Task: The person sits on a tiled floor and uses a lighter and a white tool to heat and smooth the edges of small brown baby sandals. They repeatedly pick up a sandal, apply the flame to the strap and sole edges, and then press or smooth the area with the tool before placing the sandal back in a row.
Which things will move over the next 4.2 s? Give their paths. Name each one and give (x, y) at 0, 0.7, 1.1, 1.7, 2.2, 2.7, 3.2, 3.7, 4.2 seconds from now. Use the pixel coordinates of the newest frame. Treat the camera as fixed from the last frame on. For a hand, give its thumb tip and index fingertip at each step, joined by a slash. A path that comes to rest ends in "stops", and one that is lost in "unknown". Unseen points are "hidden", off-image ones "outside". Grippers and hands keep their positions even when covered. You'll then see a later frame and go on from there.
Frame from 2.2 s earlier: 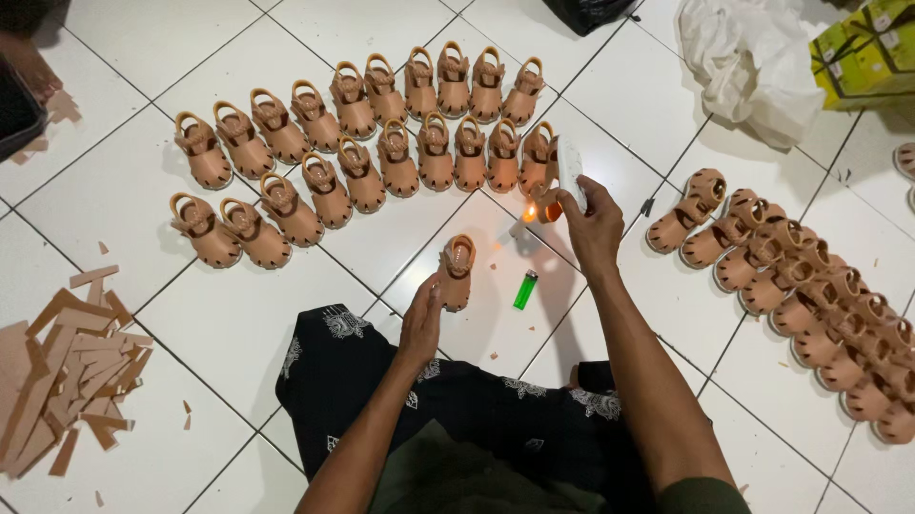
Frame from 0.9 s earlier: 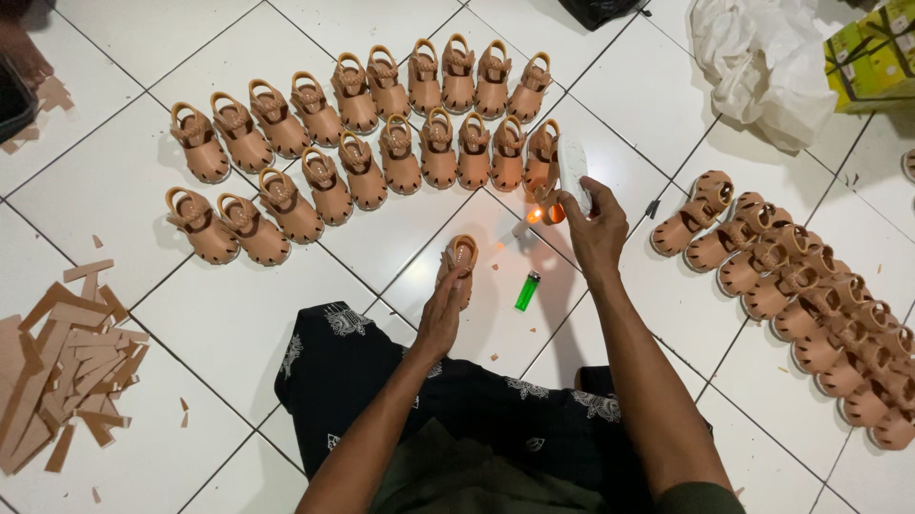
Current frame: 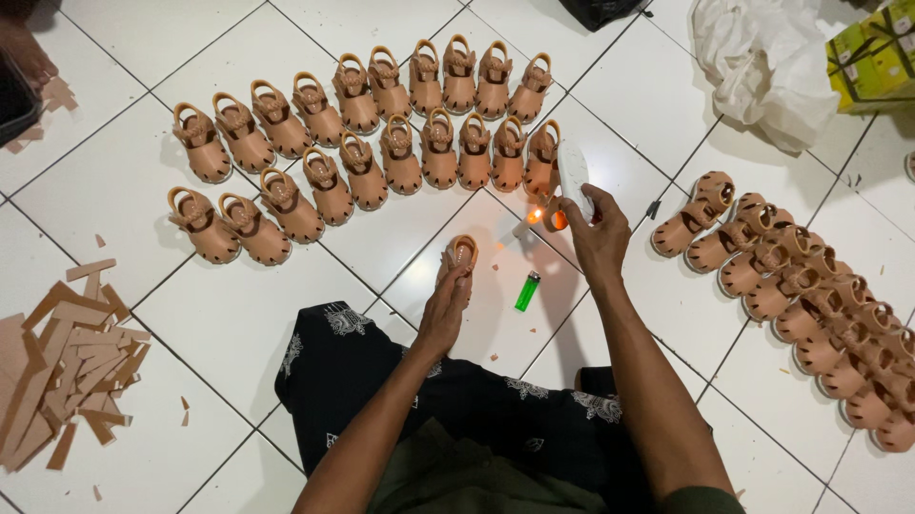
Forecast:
brown baby sandal: (565, 186) (561, 245) (575, 211) (553, 193) (556, 197) (521, 300) (531, 334) (514, 356) (522, 374)
left hand: (462, 279)/(465, 264) (565, 290)/(532, 250) (540, 310)/(521, 276) (509, 315)/(494, 293) (507, 313)/(492, 292) (510, 294)/(526, 279) (517, 305)/(541, 305) (485, 279)/(556, 339) (506, 296)/(568, 358)
right hand: (565, 200)/(585, 187) (594, 260)/(575, 245) (597, 206)/(584, 207) (572, 200)/(575, 197) (570, 209)/(581, 200) (568, 291)/(565, 272) (601, 298)/(588, 285) (546, 351)/(529, 308) (545, 379)/(539, 343)

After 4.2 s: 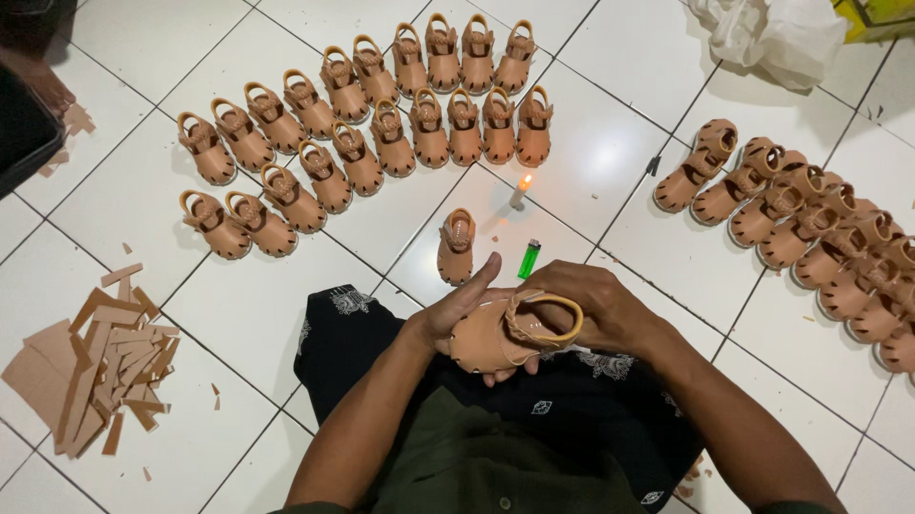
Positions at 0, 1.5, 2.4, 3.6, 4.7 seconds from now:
brown baby sandal: (512, 328) (532, 268) (563, 276) stops
brown baby sandal: (456, 247) (456, 247) (458, 247) (587, 160) (562, 146)
left hand: (489, 254)/(557, 310) (533, 295)/(501, 244) (467, 248)/(465, 214) (494, 166)/(493, 154) (499, 166)/(505, 150)
right hand: (533, 330)/(524, 296) (540, 267)/(531, 252) (543, 301)/(541, 293) (606, 178)/(619, 165) (577, 159)/(590, 152)

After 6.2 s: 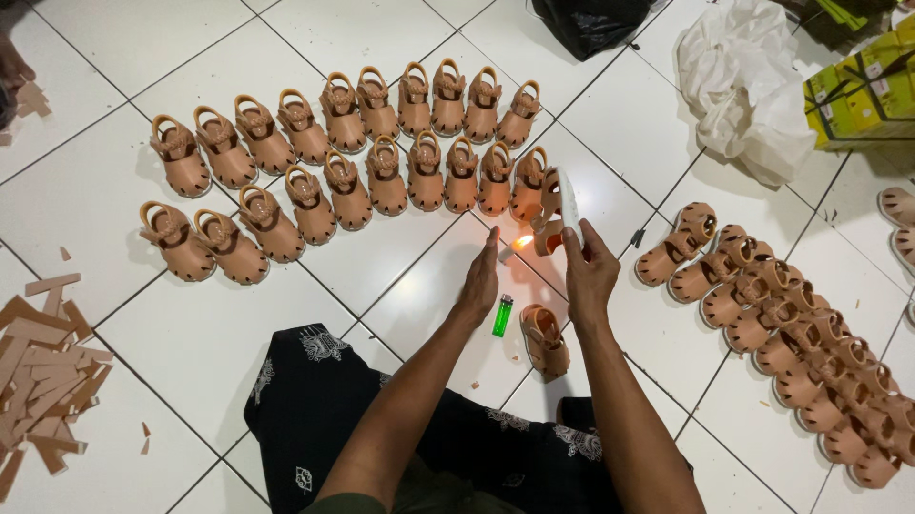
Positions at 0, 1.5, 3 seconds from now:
right hand: (567, 230)/(582, 221) (569, 217)/(583, 212) (558, 210)/(573, 204)

